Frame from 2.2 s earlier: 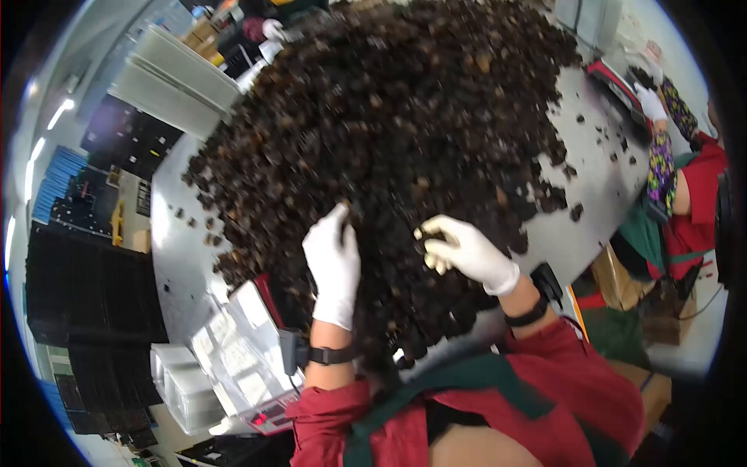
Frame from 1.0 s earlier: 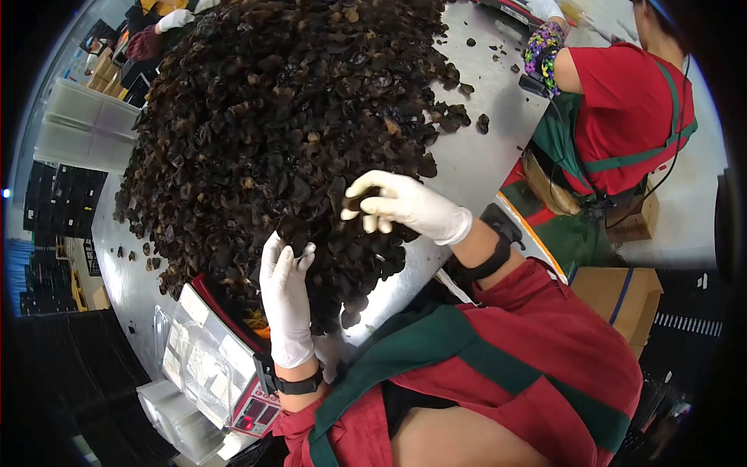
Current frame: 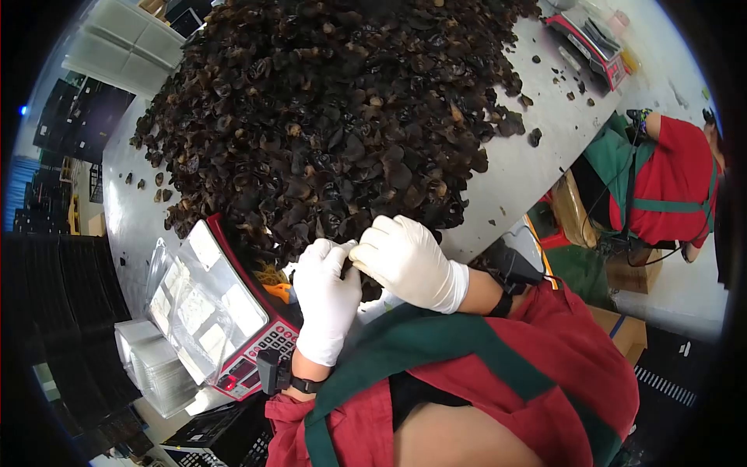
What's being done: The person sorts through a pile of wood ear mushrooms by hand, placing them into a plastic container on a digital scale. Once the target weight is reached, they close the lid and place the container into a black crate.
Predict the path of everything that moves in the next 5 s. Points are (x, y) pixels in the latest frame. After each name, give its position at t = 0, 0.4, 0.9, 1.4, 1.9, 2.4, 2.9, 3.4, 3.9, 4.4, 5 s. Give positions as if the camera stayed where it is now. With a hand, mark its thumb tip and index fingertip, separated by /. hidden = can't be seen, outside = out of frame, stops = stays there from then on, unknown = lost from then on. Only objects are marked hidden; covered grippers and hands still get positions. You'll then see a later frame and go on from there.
dark wood ear mushroom: (349, 263) (339, 277) (327, 263) hidden hidden hidden hidden hidden hidden hidden hidden
small brown wood ear mushroom: hidden hidden hidden (315, 73) (365, 104) (528, 210) hidden hidden hidden hidden hidden
small brown wood ear mushroom: hidden hidden hidden hidden hidden hidden (342, 148) (334, 201) hidden hidden hidden
left hand: (349, 266)/(352, 249) (342, 279)/(342, 270) (328, 268)/(332, 246) (344, 245)/(335, 210) (361, 209)/(354, 175) (337, 156)/(327, 138) (332, 158)/(328, 150) (324, 209)/(323, 195) (339, 242)/(333, 207) (342, 244)/(334, 209) (273, 167)/(268, 141)
right hand: (366, 267)/(365, 258) (353, 274)/(356, 267) (332, 92)/(320, 88) (321, 79)/(320, 70) (374, 109)/(369, 107) (534, 209)/(540, 219) (353, 96)/(353, 91) (332, 143)/(320, 123) (322, 122)/(309, 106) (308, 148)/(291, 125) (328, 182)/(310, 167)

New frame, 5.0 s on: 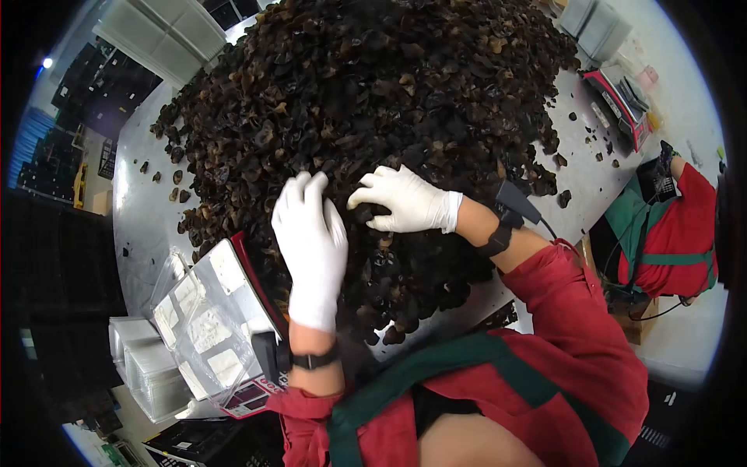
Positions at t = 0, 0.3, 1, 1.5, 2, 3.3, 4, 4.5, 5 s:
dark wood ear mushroom: hidden hidden hidden (341, 300) (339, 291) (407, 336) (407, 350) hidden hidden
light brown wood ear mushroom: hidden hidden hidden hidden (350, 192) (417, 203) (417, 203) hidden hidden
left hand: (322, 203)/(321, 176) (308, 176)/(313, 165) (334, 263)/(328, 249) (359, 300)/(338, 274) (356, 296)/(339, 274) (413, 334)/(402, 302) (411, 354)/(425, 304) (364, 293)/(356, 258) (362, 293)/(354, 258)
right hand: (372, 224)/(354, 206) (386, 244)/(375, 228) (396, 267)/(379, 234) (347, 166)/(346, 157) (355, 178)/(357, 183) (429, 335)/(424, 328) (430, 348)/(433, 340) (402, 203)/(395, 186) (488, 234)/(481, 232)

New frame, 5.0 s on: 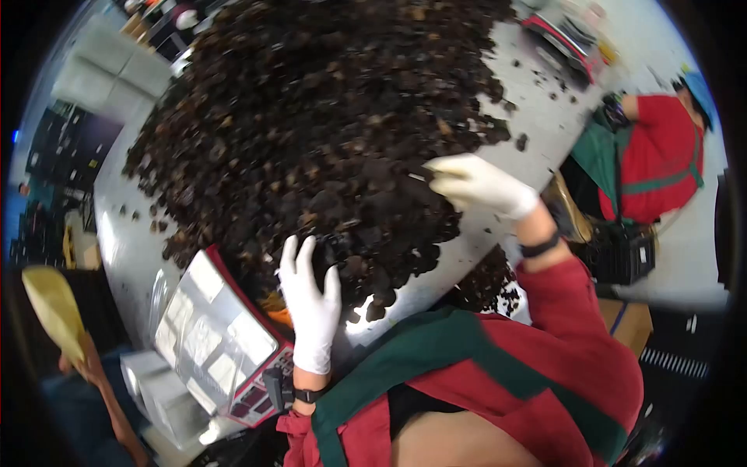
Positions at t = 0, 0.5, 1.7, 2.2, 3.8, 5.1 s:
left hand: (327, 272)/(310, 239) (343, 300)/(320, 267) (295, 300)/(302, 299) (340, 310)/(343, 310) (358, 317)/(363, 303) (339, 350)/(344, 338)
right hand: (433, 187)/(429, 187) (404, 169)/(357, 167) (222, 254)/(205, 253) (263, 191)/(246, 178) (281, 157)/(271, 140) (303, 165)/(288, 138)

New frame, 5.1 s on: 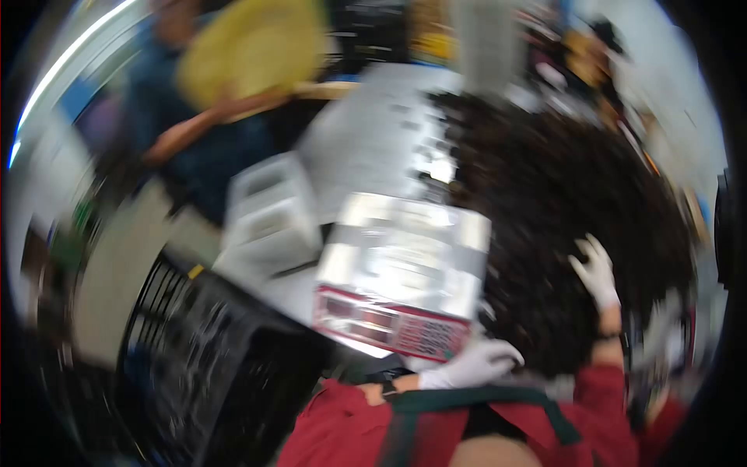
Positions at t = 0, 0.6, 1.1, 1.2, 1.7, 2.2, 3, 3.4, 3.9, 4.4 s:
dark wood ear mushroom: hidden hidden hidden hidden hidden hidden (541, 246) (542, 245) (582, 285) hidden
brown wood ear mushroom: hidden hidden hidden hidden hidden hidden hidden (575, 231) (591, 294) hidden
left hand: (510, 363)/(519, 360) (525, 370)/(533, 367) (522, 363)/(531, 360) (519, 361)/(527, 358) (516, 362)/(525, 359) (550, 296)/(567, 290) (549, 252)/(545, 243) (547, 251)/(547, 242) (585, 290)/(592, 276) (600, 413)/(630, 389)
right hand: (575, 262)/(582, 242) (590, 307)/(603, 282) (586, 250)/(592, 233) (570, 248)/(573, 230) (573, 255)/(570, 231) (582, 312)/(589, 295) (572, 245)/(570, 244) (575, 238)/(572, 231) (597, 302)/(586, 287) (594, 394)/(607, 378)

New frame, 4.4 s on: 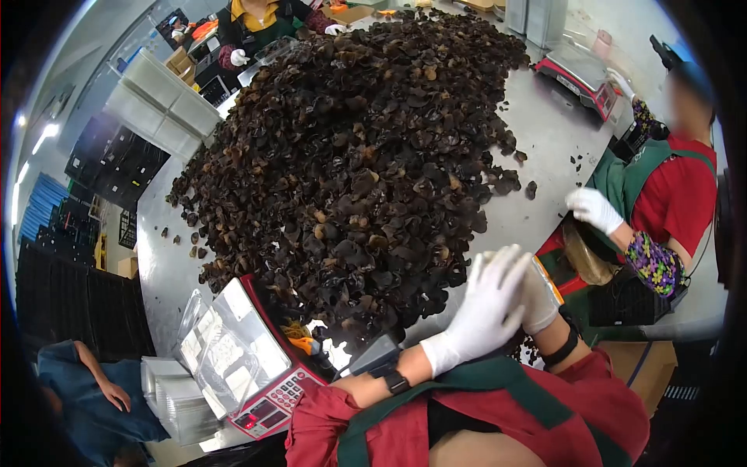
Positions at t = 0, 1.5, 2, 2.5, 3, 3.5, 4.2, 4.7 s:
left hand: (513, 305)/(523, 253) (362, 333)/(353, 304) (365, 332)/(355, 304) (360, 331)/(352, 303) (337, 308)/(322, 282) (352, 322)/(345, 295) (358, 332)/(350, 304) (363, 306)/(358, 278)
right hand: (487, 289)/(488, 256) (367, 170)/(362, 165) (356, 227)/(348, 219) (352, 212)/(353, 208) (328, 230)/(327, 229) (467, 241)/(458, 236) (396, 218)/(388, 213) (400, 221)/(396, 214)

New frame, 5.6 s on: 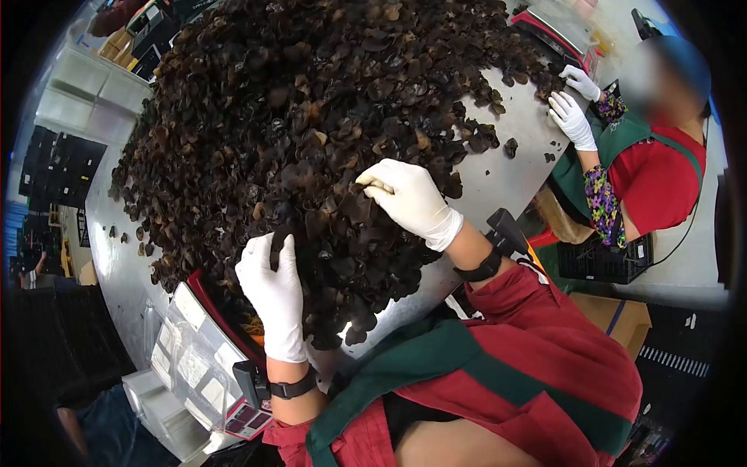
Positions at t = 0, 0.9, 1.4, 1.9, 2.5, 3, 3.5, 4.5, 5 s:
handful of wood ear mushrooms: hidden hidden hidden hidden hidden hidden hidden (266, 287) (177, 388)
left hand: (290, 241)/(279, 235) (292, 291)/(271, 265) (289, 305)/(270, 281) (312, 242)/(303, 218) (314, 266)/(302, 244) (296, 350)/(282, 325) (331, 386)/(322, 372) (215, 418)/(202, 410) (215, 415)/(184, 413)
right hand: (369, 187)/(360, 178) (342, 153)/(328, 147) (326, 156)/(318, 154) (364, 177)/(351, 169) (329, 266)/(294, 238) (487, 264)/(484, 244) (331, 344)/(296, 325) (246, 258)/(236, 270) (156, 376)/(156, 376)

